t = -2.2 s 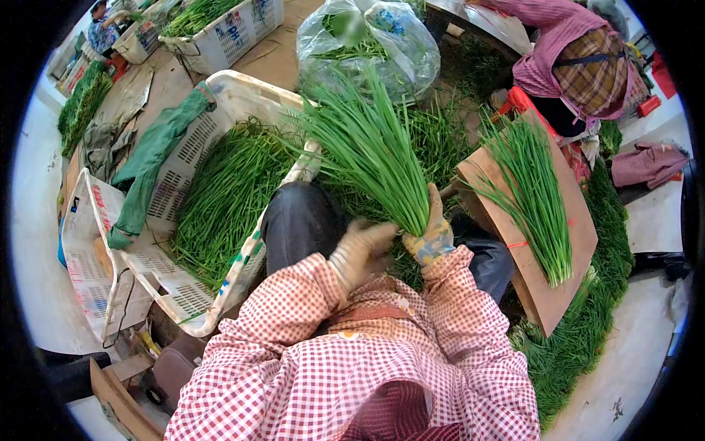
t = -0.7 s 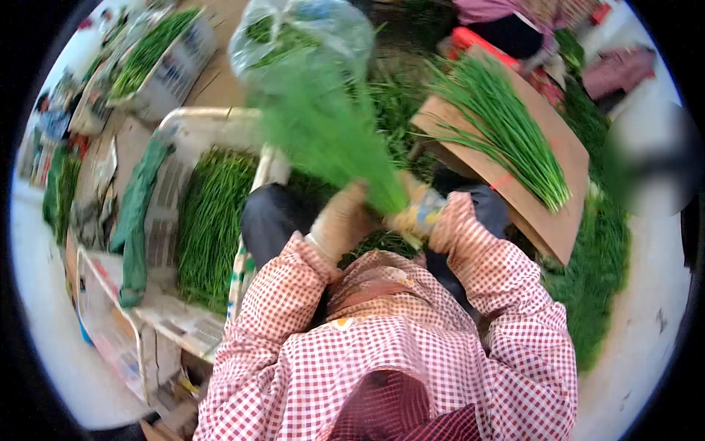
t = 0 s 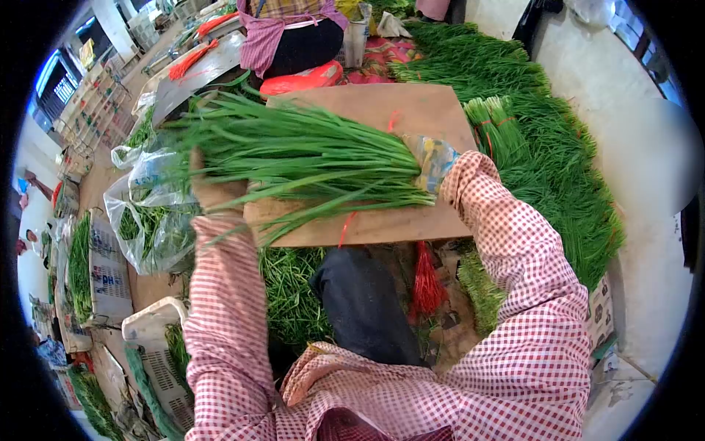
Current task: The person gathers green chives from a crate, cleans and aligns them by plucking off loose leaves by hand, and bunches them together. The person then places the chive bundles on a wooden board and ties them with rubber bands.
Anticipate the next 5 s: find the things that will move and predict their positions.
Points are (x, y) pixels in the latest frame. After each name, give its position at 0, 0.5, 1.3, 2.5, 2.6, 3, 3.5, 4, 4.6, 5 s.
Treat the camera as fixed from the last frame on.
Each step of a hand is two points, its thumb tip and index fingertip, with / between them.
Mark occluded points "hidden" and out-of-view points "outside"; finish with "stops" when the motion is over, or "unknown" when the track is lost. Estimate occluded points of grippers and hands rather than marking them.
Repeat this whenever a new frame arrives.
bunch of green chives: (308, 149) (318, 157) (315, 158) (254, 173) stops
left hand: (194, 147)/(216, 132) (373, 222)/(391, 164) (382, 199)/(382, 144) (209, 423)/(202, 420) (203, 406)/(197, 402) (200, 350)/(177, 349) (204, 355)/(184, 351) (198, 358)/(188, 362) (213, 358)/(198, 356) (192, 357)/(182, 355)
right hand: (399, 174)/(393, 158) (403, 183)/(401, 156) (395, 192)/(395, 140) (238, 193)/(221, 167) (197, 269)/(177, 262) (183, 337)/(176, 332) (182, 335)/(173, 333) (188, 346)/(181, 322) (190, 346)/(193, 330) (179, 353)/(187, 342)

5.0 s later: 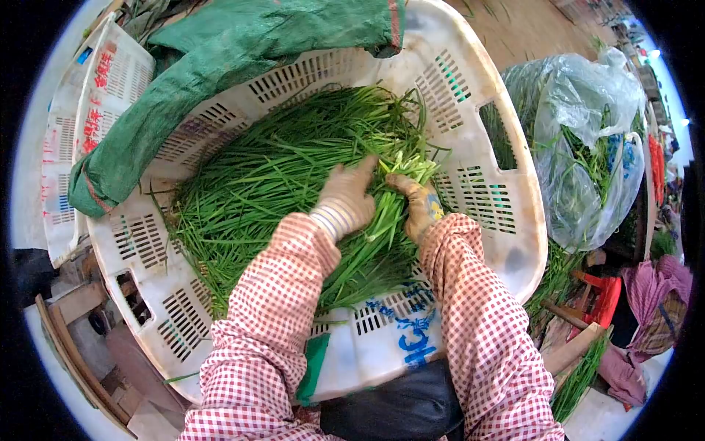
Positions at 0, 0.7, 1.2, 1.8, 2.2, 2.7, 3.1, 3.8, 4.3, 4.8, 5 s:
bunch of green chives: (378, 226) (381, 254) (542, 347) outside outside outside outside hidden hidden outside hidden
left hand: (369, 192)/(364, 153) (362, 209)/(353, 149) (332, 176)/(323, 131) outside/(562, 433) outside/(571, 414) outside outside (464, 379)/(464, 369) unknown
right hand: (389, 176)/(394, 167) (402, 223)/(402, 204) (619, 386)/(621, 370) outside outside/(528, 435) unknown

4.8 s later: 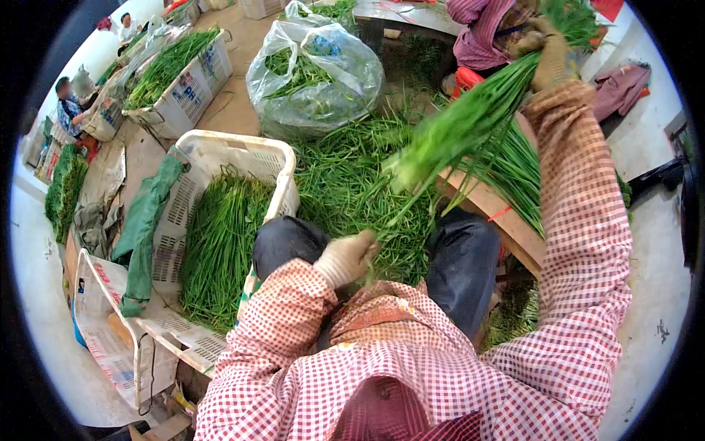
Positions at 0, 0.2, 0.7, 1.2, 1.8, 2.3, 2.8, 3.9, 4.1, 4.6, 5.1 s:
bunch of green chives: (485, 110) (483, 67) (424, 204) (321, 246) (342, 291) (350, 282) (324, 280) (353, 281) stops
left hand: (375, 248)/(375, 230) (357, 272)/(370, 233) (331, 147)/(407, 147) (327, 288)/(345, 245) (343, 326)/(347, 303) (359, 323)/(350, 292) (327, 321)/(336, 304) (358, 321)/(339, 288) (355, 325)/(340, 293) (349, 311)/(353, 294) (353, 326)/(336, 290)
right hand: (530, 12)/(528, 20) (553, 7)/(546, 14) (398, 206)/(388, 182) (410, 229)/(358, 219) (418, 160)/(421, 170) (388, 242)/(385, 221) (471, 160)/(469, 154) (404, 230)/(405, 212) (379, 249)/(377, 225) (380, 252)/(378, 227) (374, 220)/(377, 217)

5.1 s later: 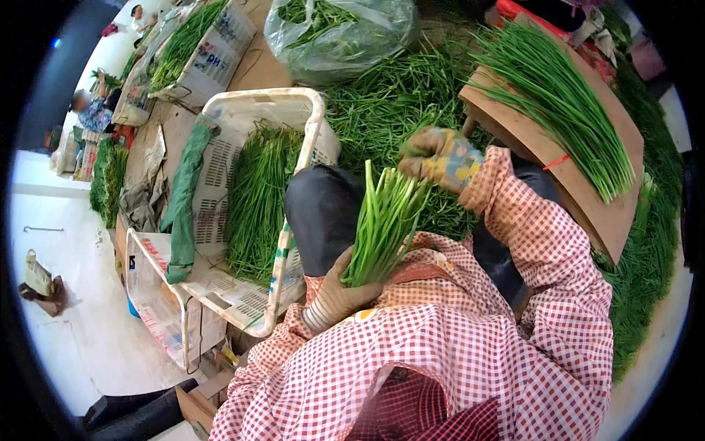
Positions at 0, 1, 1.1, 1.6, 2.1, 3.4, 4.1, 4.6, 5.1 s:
bunch of green chives: (380, 237) (342, 237) (342, 236) (347, 238) (358, 241) (364, 238) (257, 232) (391, 234) (399, 243)
left hand: (380, 289)/(366, 247) (331, 294)/(363, 269) (332, 291)/(361, 267) (342, 292)/(362, 271) (355, 293)/(361, 260) (361, 287)/(361, 258) (265, 286)/(283, 257) (382, 293)/(389, 252) (394, 227)/(392, 212)
right hand: (403, 168)/(410, 162) (370, 219)/(354, 182) (379, 203)/(374, 197) (398, 188)/(386, 170) (398, 203)/(383, 183) (398, 178)/(401, 174) (445, 183)/(442, 159) (438, 194)/(391, 163) (429, 183)/(413, 176)

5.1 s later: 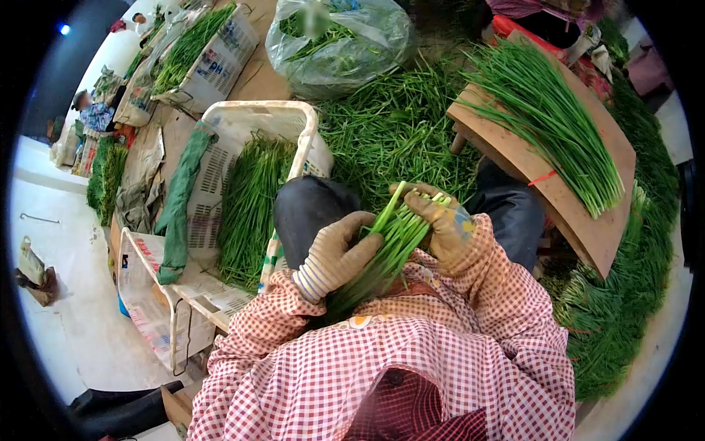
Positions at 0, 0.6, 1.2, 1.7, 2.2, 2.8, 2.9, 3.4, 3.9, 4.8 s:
bunch of green chives: (380, 254) (399, 203) (452, 142) (368, 178) (354, 167) (387, 164) (383, 167) (331, 164) (300, 127) (337, 149)
left hand: (375, 238)/(375, 224) (289, 226)/(270, 182) (432, 346)/(466, 311) (347, 172)/(405, 146) (358, 151)/(352, 121) (409, 153)/(406, 132) (409, 155)/(407, 135) (355, 149)/(354, 137) (297, 104)/(302, 96) (341, 130)/(333, 117)
right hand: (409, 196)/(395, 189) (539, 107)/(499, 98) (452, 92)/(448, 87) (473, 177)/(464, 164) (517, 199)/(496, 155) (457, 226)/(451, 200) (451, 228)/(442, 205) (400, 200)/(386, 185) (416, 232)/(424, 213) (427, 166)/(445, 122)

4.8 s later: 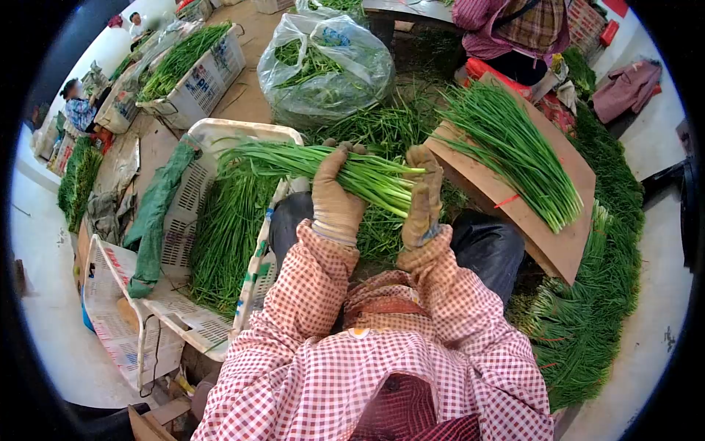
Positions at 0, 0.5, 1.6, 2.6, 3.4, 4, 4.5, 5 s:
bunch of green chives: (336, 168) (352, 146) (395, 119) (529, 144) (544, 162) (541, 162) (525, 159) (528, 154)
left hand: (341, 151)/(333, 140) (399, 177)/(400, 163) (451, 252)/(472, 226) (478, 55)/(463, 46) (538, 207)/(567, 178) (536, 208)/(563, 178) (539, 210)/(565, 179) (539, 210)/(561, 173)
right hand: (414, 184)/(427, 150) (428, 213)/(423, 162) (466, 190)/(455, 152) (566, 183)/(565, 189) (558, 210)/(563, 192) (571, 206)/(572, 204) (575, 212)/(562, 196) (559, 186)/(557, 182)

